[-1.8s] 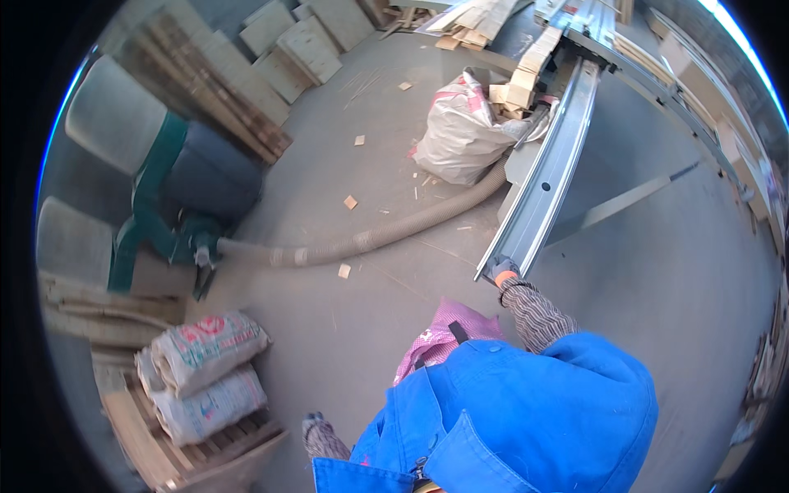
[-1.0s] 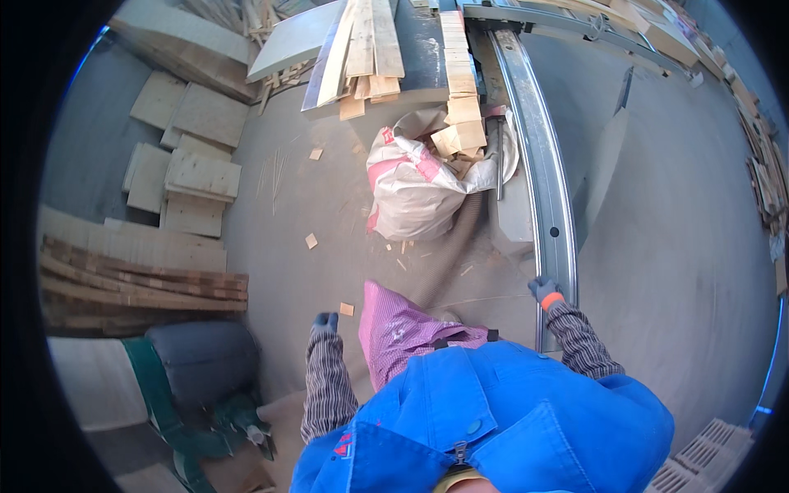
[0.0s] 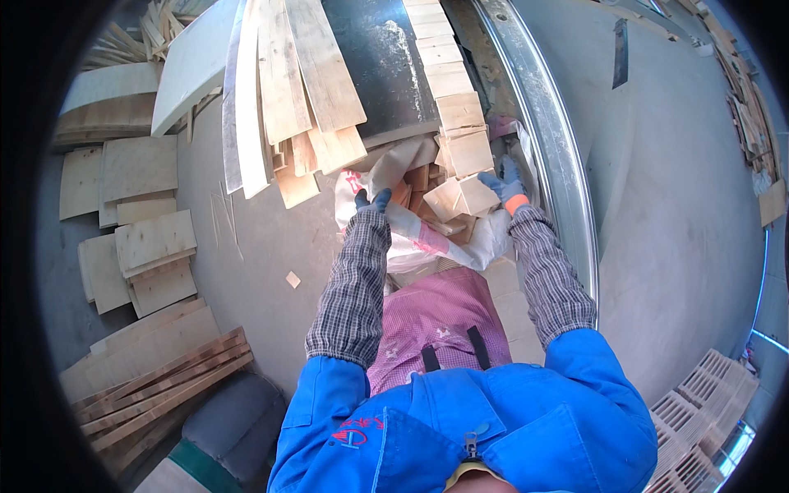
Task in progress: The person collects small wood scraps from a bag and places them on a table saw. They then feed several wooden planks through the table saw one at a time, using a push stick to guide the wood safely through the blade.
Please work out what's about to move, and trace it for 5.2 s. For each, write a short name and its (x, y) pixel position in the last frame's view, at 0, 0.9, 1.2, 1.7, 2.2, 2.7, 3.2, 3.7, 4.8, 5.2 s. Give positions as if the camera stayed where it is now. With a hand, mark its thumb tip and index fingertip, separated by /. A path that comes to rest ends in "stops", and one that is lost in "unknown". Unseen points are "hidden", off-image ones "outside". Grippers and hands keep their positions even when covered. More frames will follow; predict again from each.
square plywood scrap: hidden (460, 140) (464, 141) (430, 172) (394, 157) (394, 157) hidden hidden hidden hidden
square plywood scrap: hidden hidden hidden (453, 159) (453, 159) (427, 167) (378, 199) stops
left hand: (390, 191)/(365, 191) (352, 180)/(344, 180) (356, 176)/(347, 179) (346, 195)/(342, 196) (325, 189)/(325, 193) (334, 188)/(335, 187) (325, 197)/(326, 197) (369, 243)/(349, 228) (345, 208)/(334, 199) (348, 210)/(339, 200)
right hand: (476, 176)/(502, 155) (481, 159)/(495, 158) (462, 143)/(484, 140) (429, 201)/(443, 190) (434, 180)/(444, 172) (420, 174)/(435, 168) (391, 219)/(396, 202) (430, 208)/(444, 189) (492, 208)/(503, 207) (468, 215)/(470, 224)

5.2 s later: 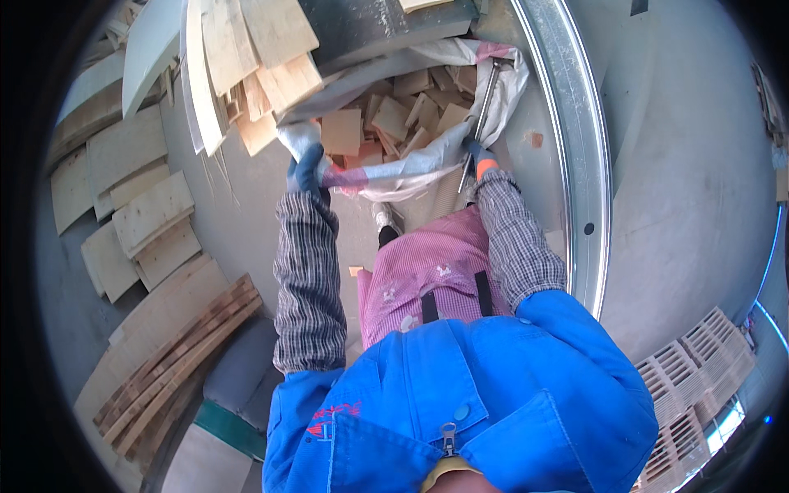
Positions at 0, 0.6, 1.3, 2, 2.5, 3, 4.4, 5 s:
white woven sack with pink stripe: (401, 142) (402, 151) (376, 146) (403, 144) stops
left hand: (315, 147)/(308, 137) (307, 104)/(303, 104) (401, 144)/(381, 141) (357, 243)/(349, 236) (440, 235)/(442, 222) (540, 313)/(543, 295) (659, 242)/(654, 233) (671, 211)/(660, 210)
right hand: (463, 139)/(466, 148) (501, 138)/(502, 142) (540, 138)/(541, 144) (521, 175)/(539, 159) (536, 327)/(540, 326) (529, 364)/(527, 363) (643, 328)/(640, 329) (724, 225)/(724, 225)

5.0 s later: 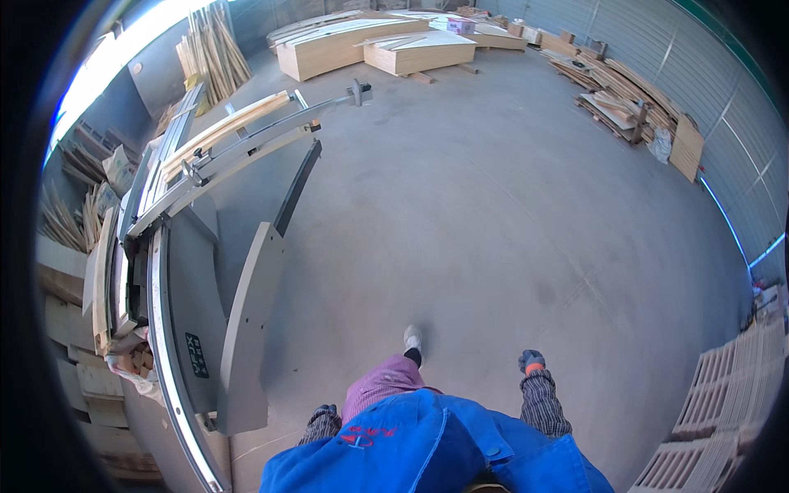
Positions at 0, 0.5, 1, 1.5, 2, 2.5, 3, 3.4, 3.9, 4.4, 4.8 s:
left hand: (333, 404)/(327, 406) (369, 250)/(362, 252) (389, 156)/(383, 159) (401, 94)/(399, 96) (362, 92)/(360, 97) (331, 84)/(326, 88) (273, 87)/(266, 90) (255, 103)/(252, 108) (239, 123)/(237, 126) (235, 119)/(245, 116) (238, 120)/(249, 117)
right hand: (523, 352)/(522, 352) (512, 305)/(511, 308) (492, 178)/(491, 182) (455, 130)/(457, 133) (430, 102)/(432, 104) (370, 78)/(370, 80) (346, 80)/(347, 81) (306, 86)/(307, 87) (231, 100)/(231, 102) (200, 122)/(200, 124) (181, 133)/(182, 136)

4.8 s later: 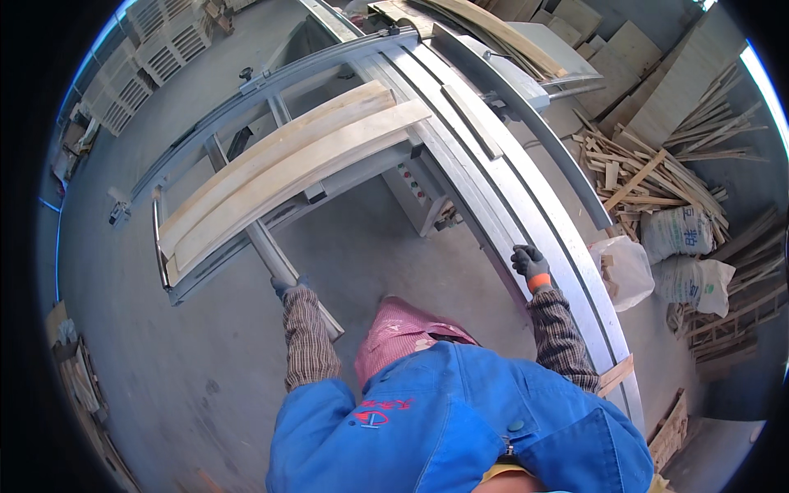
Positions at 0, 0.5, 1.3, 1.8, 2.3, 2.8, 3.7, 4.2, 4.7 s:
long pale wooden plank: (290, 173) (290, 173) (311, 180) (321, 139) (344, 81) (361, 83) (360, 74) (357, 73) (348, 77)
thin wooden push stick: (472, 120) (472, 120) (468, 112) (479, 109) (488, 74) (464, 56) (458, 49) (455, 52) (451, 48)
metal sliding saw table with crosscut fence: (512, 203) (491, 184) (455, 156) (455, 156) (455, 156) (455, 156) (433, 115) stops
left hand: (307, 278)/(277, 281) (309, 276)/(274, 284) (320, 204)/(298, 170) (326, 149)/(317, 139) (357, 87)/(345, 76) (371, 92)/(359, 75) (370, 80)/(369, 63) stops
right hand: (517, 250)/(514, 248) (500, 200)/(502, 196) (492, 169)/(502, 157) (504, 154)/(494, 163) (507, 134)/(502, 142) (482, 106)/(485, 107) (471, 93)/(475, 91) (469, 94)/(474, 91) (466, 86)/(470, 82)

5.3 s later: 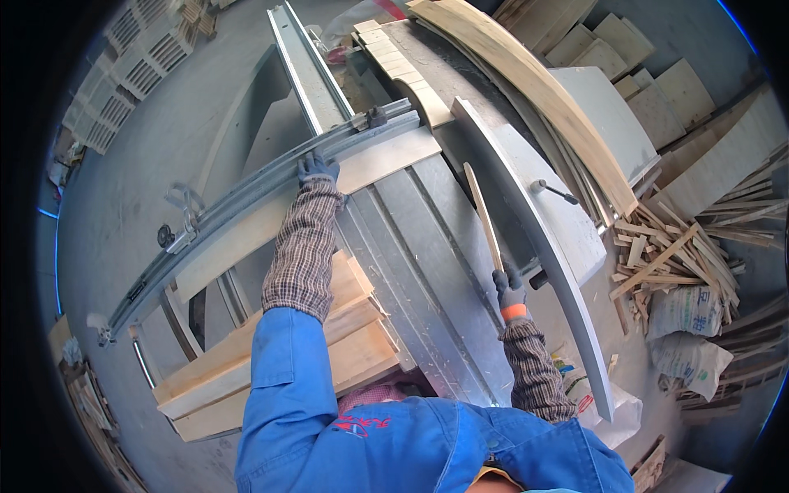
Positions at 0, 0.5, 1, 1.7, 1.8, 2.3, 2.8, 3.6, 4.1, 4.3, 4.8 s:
long pale wooden plank: (302, 197) (305, 212) (301, 207) (324, 199) (326, 198) (328, 194) (321, 193) (310, 192) (313, 196) (317, 202) (313, 208)
thin wooden push stick: (485, 218) (488, 237) (486, 223) (482, 207) (482, 207) (480, 202) (474, 194) (475, 212) (478, 227) (485, 237) (483, 235)
metal sliding saw table with crosscut fence: (432, 271) (432, 286) (429, 284) (429, 284) (429, 284) (431, 276) (429, 273) (426, 269) (429, 282) (432, 291) (432, 294)
left hand: (336, 171)/(321, 152) (288, 229)/(273, 234) (270, 241)/(279, 243) (296, 227)/(305, 233) (303, 222)/(302, 227) (323, 220)/(300, 175) unknown
right hand: (492, 272)/(499, 258) (500, 290)/(502, 275) (503, 282)/(506, 268) (495, 258)/(498, 245) (495, 258)/(497, 244) (492, 253)/(496, 240) (486, 242)/(490, 229) (486, 266)/(490, 252) (490, 284)/(494, 269) (491, 291)/(494, 275) (496, 289)/(501, 273)

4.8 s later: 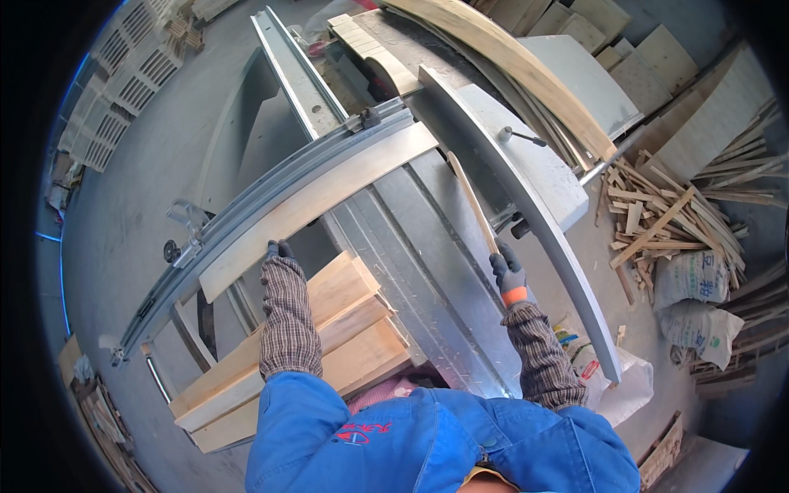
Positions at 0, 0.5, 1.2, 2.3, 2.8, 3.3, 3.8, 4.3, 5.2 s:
long pale wooden plank: (312, 198) (326, 190) (332, 186) (308, 162) (305, 164) (316, 183) (321, 196) (323, 193) (346, 179)
thin wooden push stick: (475, 206) (472, 199) (475, 185) (446, 149) (455, 174) (473, 201) (473, 205) (472, 199) (478, 196)
metal sliding saw table with crosscut fence: (430, 269) (430, 269) (433, 261) (416, 225) (414, 226) (429, 253) (431, 265) stops
left hand: (266, 242)/(273, 243) (283, 230)/(287, 231) (321, 217)/(292, 184) (306, 184)/(286, 149) (308, 184)/(288, 150) (314, 211)/(290, 188) (281, 261)/(277, 251) (262, 249)/(268, 247) (286, 230)/(295, 230)
right hand: (492, 256)/(496, 242) (491, 251)/(495, 237) (491, 233)/(495, 221) (460, 186)/(464, 175) (471, 223)/(474, 212) (491, 253)/(494, 240) (495, 261)/(497, 247) (491, 254)/(494, 240) (496, 249)/(499, 237)

